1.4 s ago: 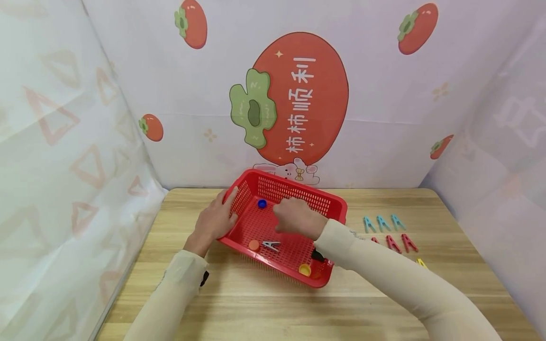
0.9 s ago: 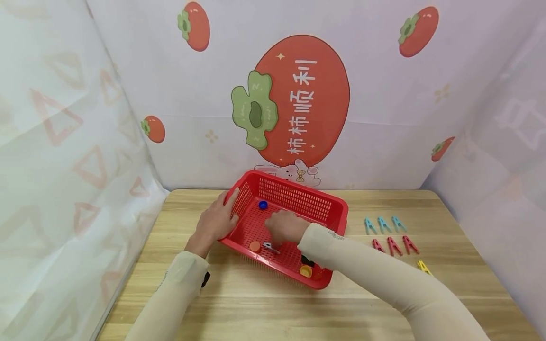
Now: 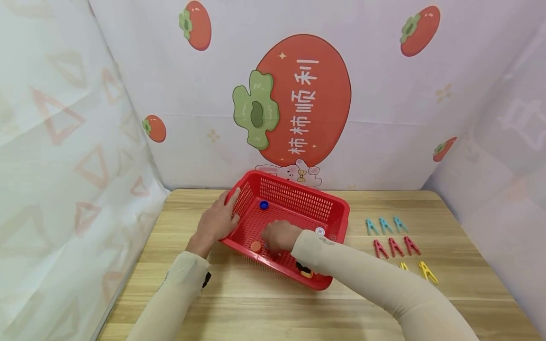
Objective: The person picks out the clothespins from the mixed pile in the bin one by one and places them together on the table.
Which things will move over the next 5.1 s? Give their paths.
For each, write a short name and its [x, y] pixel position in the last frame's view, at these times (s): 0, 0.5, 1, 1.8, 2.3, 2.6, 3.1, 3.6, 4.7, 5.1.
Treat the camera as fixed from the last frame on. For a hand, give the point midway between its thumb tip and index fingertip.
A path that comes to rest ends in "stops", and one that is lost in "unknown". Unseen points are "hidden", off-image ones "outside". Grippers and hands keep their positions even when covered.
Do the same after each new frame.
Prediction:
gray clothespin: [267, 243] [269, 239] [277, 232] [294, 222] [306, 217] [316, 215] [332, 218] [354, 227] [385, 261] [390, 278]
right hand: [272, 250] [274, 246] [281, 241] [297, 233] [311, 226] [320, 223] [336, 227] [356, 238] [387, 269] [393, 286]

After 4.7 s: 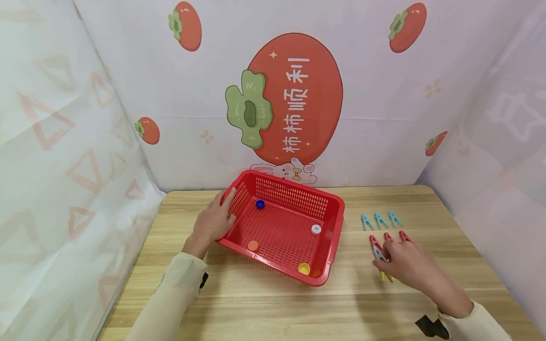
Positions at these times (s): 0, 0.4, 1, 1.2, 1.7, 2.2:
gray clothespin: [380, 255] [386, 272] [394, 289] [394, 293] [394, 296] [392, 303]
right hand: [382, 264] [389, 279] [397, 299] [397, 304] [396, 307] [397, 301]

